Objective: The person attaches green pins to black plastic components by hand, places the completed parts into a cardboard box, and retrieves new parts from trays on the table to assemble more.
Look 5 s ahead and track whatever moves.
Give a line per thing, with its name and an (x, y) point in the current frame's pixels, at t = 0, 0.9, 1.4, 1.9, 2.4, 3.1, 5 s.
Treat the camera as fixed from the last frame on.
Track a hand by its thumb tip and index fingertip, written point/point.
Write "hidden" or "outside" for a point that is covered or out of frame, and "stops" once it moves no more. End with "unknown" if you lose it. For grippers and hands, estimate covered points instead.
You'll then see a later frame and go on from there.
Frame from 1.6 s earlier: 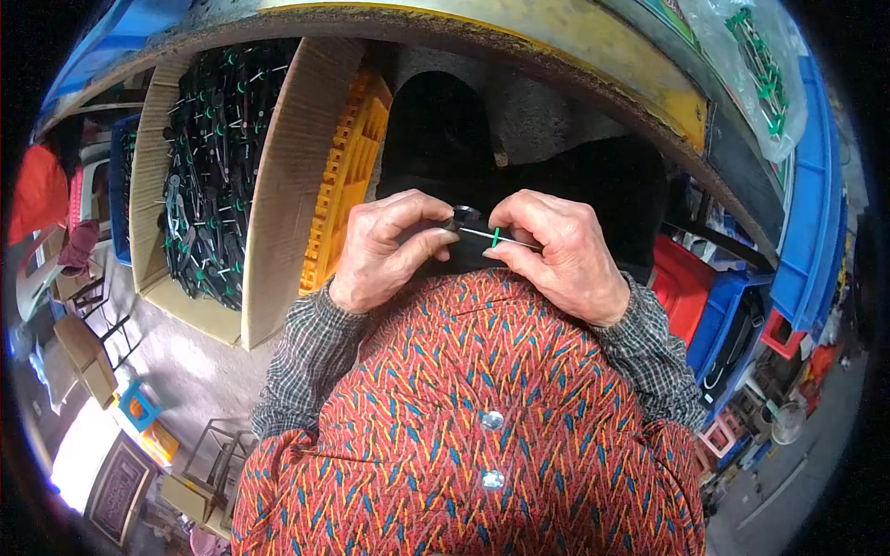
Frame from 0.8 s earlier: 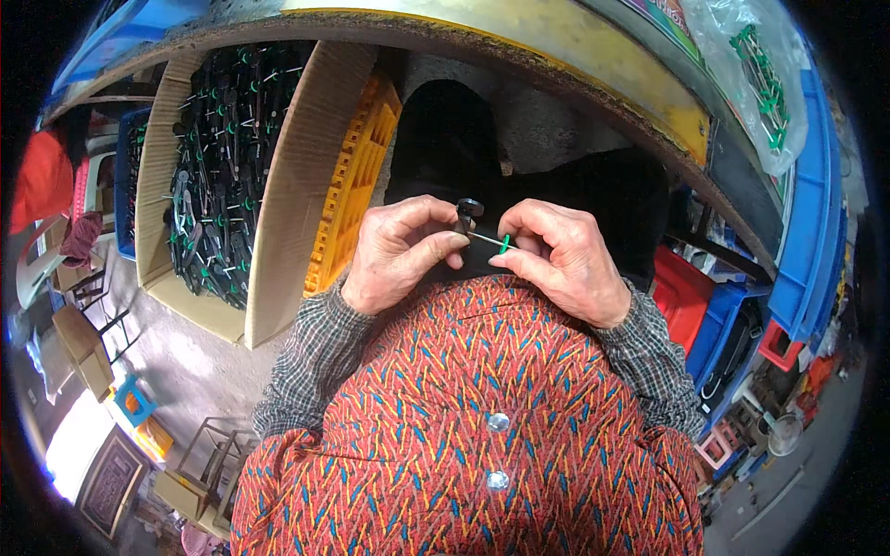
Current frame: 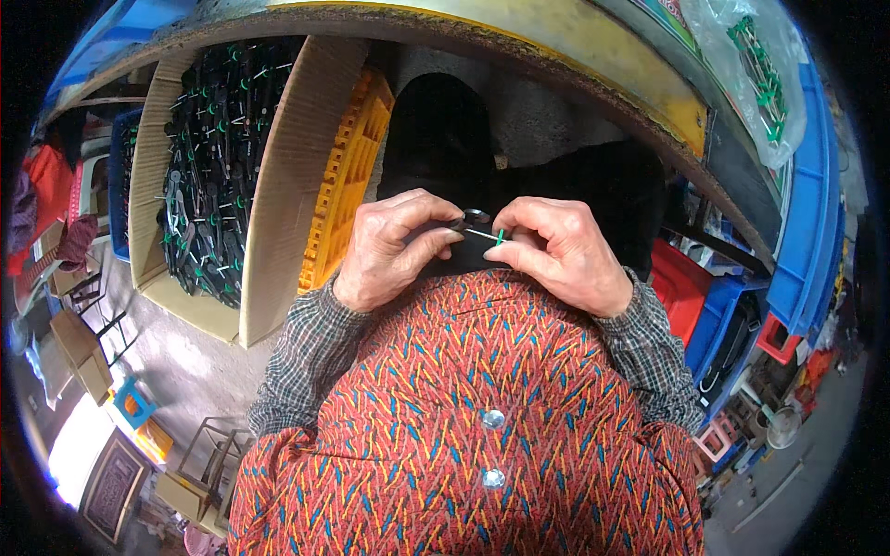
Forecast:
right hand: (497, 253)/(511, 237) (496, 250)/(508, 239) (497, 250)/(511, 235) (500, 247)/(512, 226) (499, 241)/(510, 216) (490, 246)/(501, 225) (485, 252)/(502, 232)

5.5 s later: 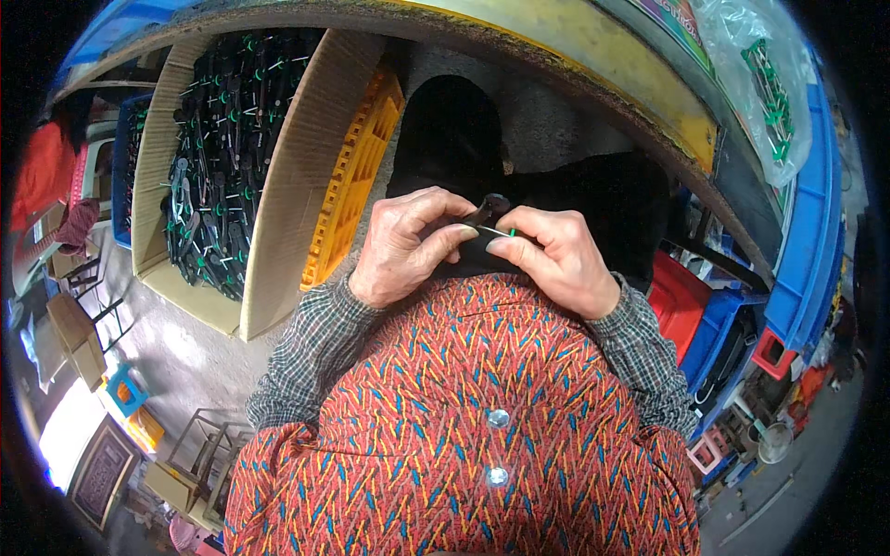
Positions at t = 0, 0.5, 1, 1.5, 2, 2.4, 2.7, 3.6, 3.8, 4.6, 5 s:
metal pin with green disc: (510, 234) (506, 229) (489, 231) (496, 235) (489, 237) (489, 237) (492, 236) (494, 235) (491, 240) (485, 235) (483, 242)
black plastic arm with rounded end: (485, 211) (480, 214) (462, 219) (429, 205) (429, 209) (435, 213) (448, 219) (432, 216) (430, 215) (435, 213) (439, 213)
left hand: (466, 232)/(469, 218) (463, 232)/(468, 218) (456, 231)/(462, 217) (435, 227)/(446, 204) (433, 228)/(450, 206) (440, 233)/(450, 217) (443, 231)/(450, 220) (435, 233)/(447, 209) (428, 229)/(443, 210) (439, 230)/(449, 212) (442, 232)/(448, 220)
right hand: (493, 244)/(507, 247) (497, 247)/(506, 247) (492, 240)/(499, 257) (481, 252)/(493, 248) (472, 257)/(496, 246) (472, 257)/(498, 248) (475, 255)/(503, 250) (482, 253)/(495, 240) (478, 261)/(493, 242) (472, 255)/(490, 241) (483, 246)/(498, 238)

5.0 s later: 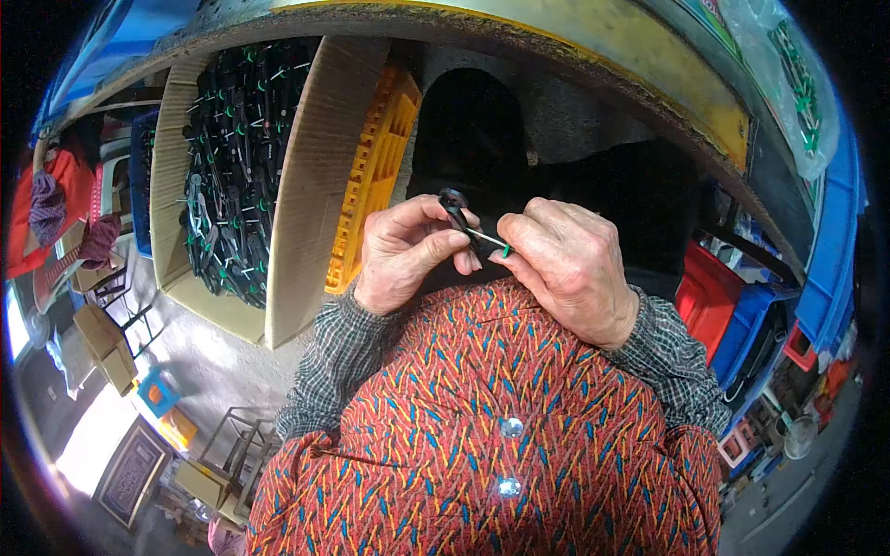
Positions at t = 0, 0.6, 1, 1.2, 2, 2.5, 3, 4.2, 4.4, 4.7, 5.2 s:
metal pin with green disc: (505, 249) (510, 247) (509, 241) (510, 238) (508, 238) (506, 234) (506, 230) (536, 231) (542, 234) (542, 228) (547, 228)
black plastic arm with rounded end: (459, 218) (463, 215) (462, 210) (463, 211) (467, 207) (467, 206) (465, 205) (519, 216) (534, 221) (529, 226) (529, 232)
left hand: (463, 239)/(468, 225) (470, 245)/(462, 241) (470, 240)/(459, 236) (467, 239)/(463, 234) (468, 240)/(464, 229) (465, 238)/(460, 234) (468, 238)/(461, 230) (498, 244)/(499, 219) (512, 246)/(510, 224) (519, 245)/(512, 223) (527, 242)/(515, 221)
right hand: (505, 253)/(521, 245) (502, 269)/(520, 238) (499, 263)/(516, 242) (499, 258)/(518, 247) (508, 254)/(519, 227) (503, 251)/(518, 232) (499, 252)/(514, 229) (529, 255)/(534, 232) (537, 255)/(535, 226) (539, 250)/(534, 218) (551, 235)/(546, 225)

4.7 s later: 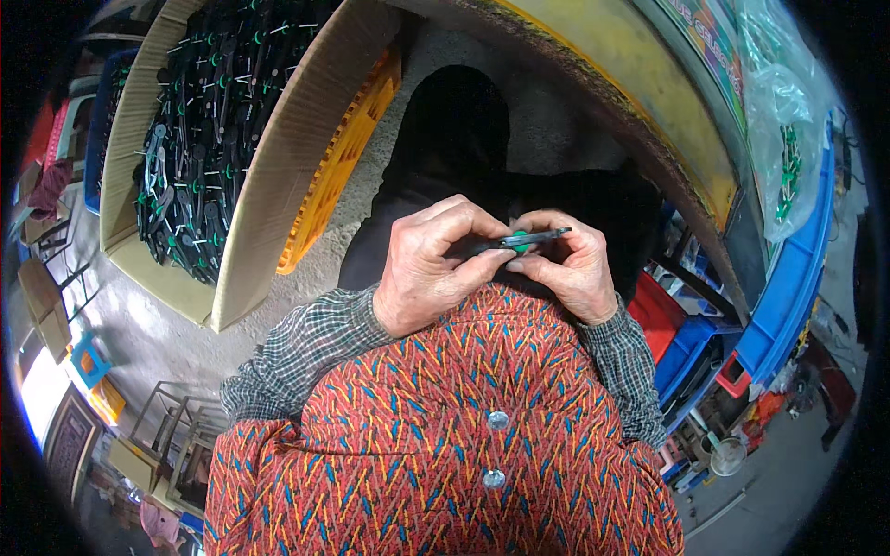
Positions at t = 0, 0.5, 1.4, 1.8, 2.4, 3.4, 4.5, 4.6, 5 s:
right hand: (515, 263)/(514, 231) (525, 249)/(522, 239) (528, 248)/(519, 241) (529, 249)/(519, 241) (530, 248)/(519, 241) stops

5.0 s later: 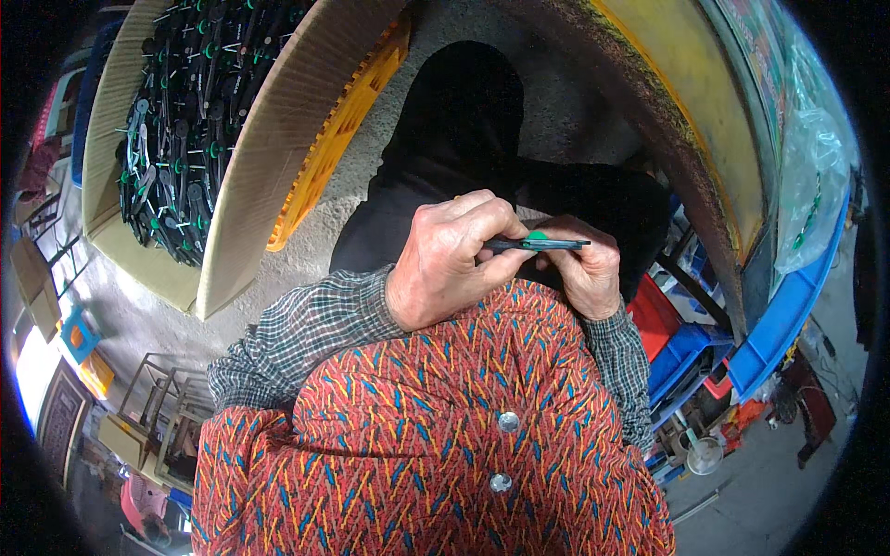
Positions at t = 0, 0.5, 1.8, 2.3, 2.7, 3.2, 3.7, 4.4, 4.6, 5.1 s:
metal pin with green disc: (537, 236) (534, 242) (583, 281) (584, 281) (586, 285) (608, 312) (612, 309) (616, 293) (616, 292) (611, 302)
black plastic arm with rounded end: (531, 245) (523, 250) (568, 268) (570, 269) (571, 266) (591, 291) (592, 287) (598, 275) (597, 276) (597, 290)
black plastic arm with pointed tip: hidden hidden hidden hidden (775, 374) (733, 344) (687, 321) (669, 305) stops
left hand: (521, 249)/(513, 235) (527, 266)/(543, 218) (570, 287)/(582, 271) (574, 289)/(582, 270) (577, 295)/(582, 274) (608, 323)/(616, 301) (611, 325)/(617, 298) (613, 311)/(623, 280) (612, 309)/(622, 279) (607, 320)/(616, 287)
right hand: (542, 244)/(532, 240) (546, 250)/(539, 241) (752, 338)/(754, 339) (750, 341)/(750, 344) (780, 373)/(782, 370) (719, 351)/(726, 344) (668, 331)/(673, 308) (646, 313)/(654, 293) (642, 313)/(649, 291) (644, 321)/(651, 297)

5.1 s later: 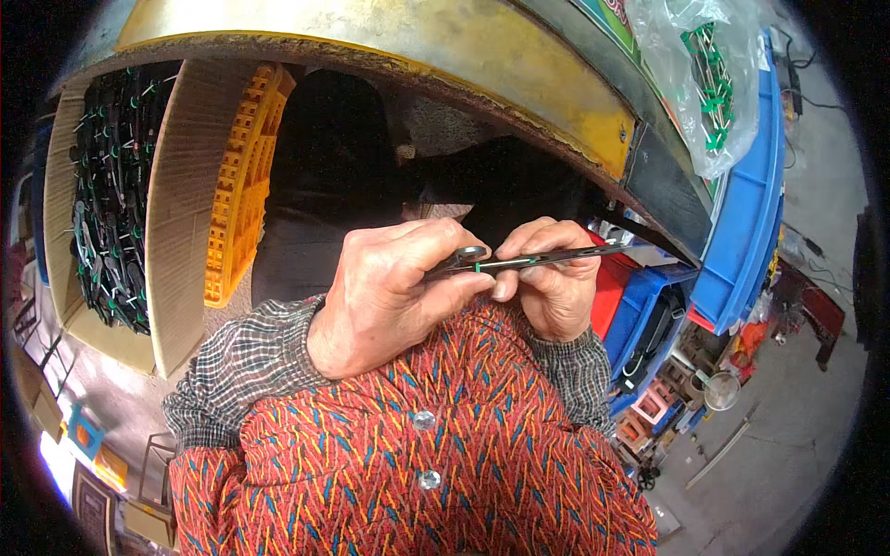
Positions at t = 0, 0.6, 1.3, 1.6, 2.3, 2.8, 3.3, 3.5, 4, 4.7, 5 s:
black plastic arm with pointed tip: (553, 256) (544, 253) (542, 254) (543, 257) (547, 249) (539, 248) (529, 267) (517, 267) (487, 248) (478, 248) (476, 254)
left hand: (480, 287)/(475, 250) (476, 286)/(475, 255) (473, 288)/(466, 255) (471, 284)/(464, 255) (474, 273)/(471, 249) (471, 268)/(465, 245) (467, 274)/(459, 244) (465, 281)/(459, 248) (432, 287)/(455, 270) (432, 279)/(456, 267) (434, 279)/(456, 268)
right hand: (529, 277)/(530, 249) (513, 267)/(516, 245) (515, 270)/(517, 249) (513, 267)/(519, 248) (519, 260)/(526, 238) (512, 261)/(517, 238) (512, 258)/(512, 243) (512, 264)/(507, 250) (484, 274)/(481, 263) (484, 255)/(475, 258) (485, 249)/(474, 232)

